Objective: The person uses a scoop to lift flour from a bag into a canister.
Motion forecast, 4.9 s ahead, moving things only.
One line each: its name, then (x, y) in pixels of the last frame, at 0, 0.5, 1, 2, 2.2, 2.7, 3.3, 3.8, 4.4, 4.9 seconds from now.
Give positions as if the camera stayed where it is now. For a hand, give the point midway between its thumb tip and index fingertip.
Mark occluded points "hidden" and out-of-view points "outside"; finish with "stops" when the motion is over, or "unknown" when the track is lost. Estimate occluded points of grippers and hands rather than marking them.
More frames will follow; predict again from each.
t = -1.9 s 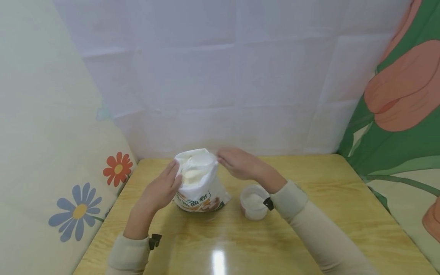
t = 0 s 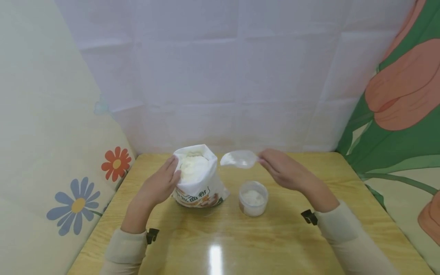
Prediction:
translucent plastic scoop: (241, 160) (254, 165) (263, 177) (266, 190) (266, 190) (265, 188) (263, 187) (262, 173) (228, 158) (216, 156)
right hand: (261, 163) (274, 170) (282, 182) (284, 191) (284, 190) (279, 185) (285, 183) (285, 179) (247, 160) (234, 154)

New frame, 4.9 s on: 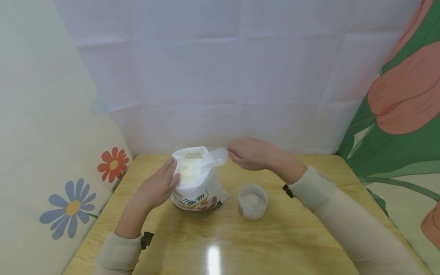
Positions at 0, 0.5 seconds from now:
right hand: (234, 157) (222, 153)

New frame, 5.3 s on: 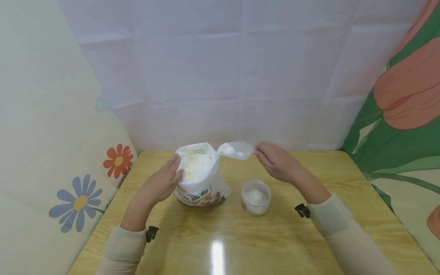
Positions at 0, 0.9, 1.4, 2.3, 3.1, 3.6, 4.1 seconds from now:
translucent plastic scoop: (238, 150) (265, 168) (270, 182) (268, 183) (257, 162) (226, 156) (213, 157)
right hand: (258, 155) (286, 174) (288, 185) (283, 179) (278, 165) (247, 156) (226, 152)

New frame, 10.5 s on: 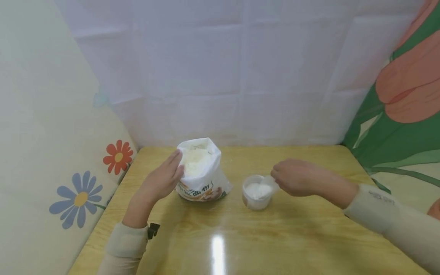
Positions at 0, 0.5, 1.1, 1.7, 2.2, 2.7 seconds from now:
translucent plastic scoop: (267, 186) (268, 178) (271, 176) (257, 157) (221, 151) (202, 155)
right hand: (282, 183) (282, 175) (288, 174) (278, 159) (240, 148) (214, 151)

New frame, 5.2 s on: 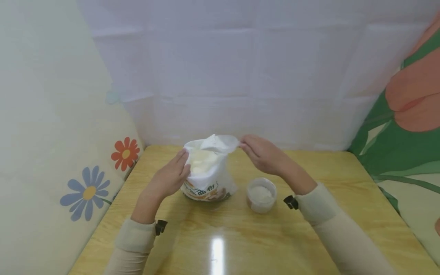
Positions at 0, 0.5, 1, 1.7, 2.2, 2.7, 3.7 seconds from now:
translucent plastic scoop: (223, 144) (265, 154) (280, 178) (273, 183) (270, 179) (275, 177) (295, 180)
right hand: (242, 147) (288, 162) (298, 182) (287, 179) (285, 177) (293, 178) (310, 197)

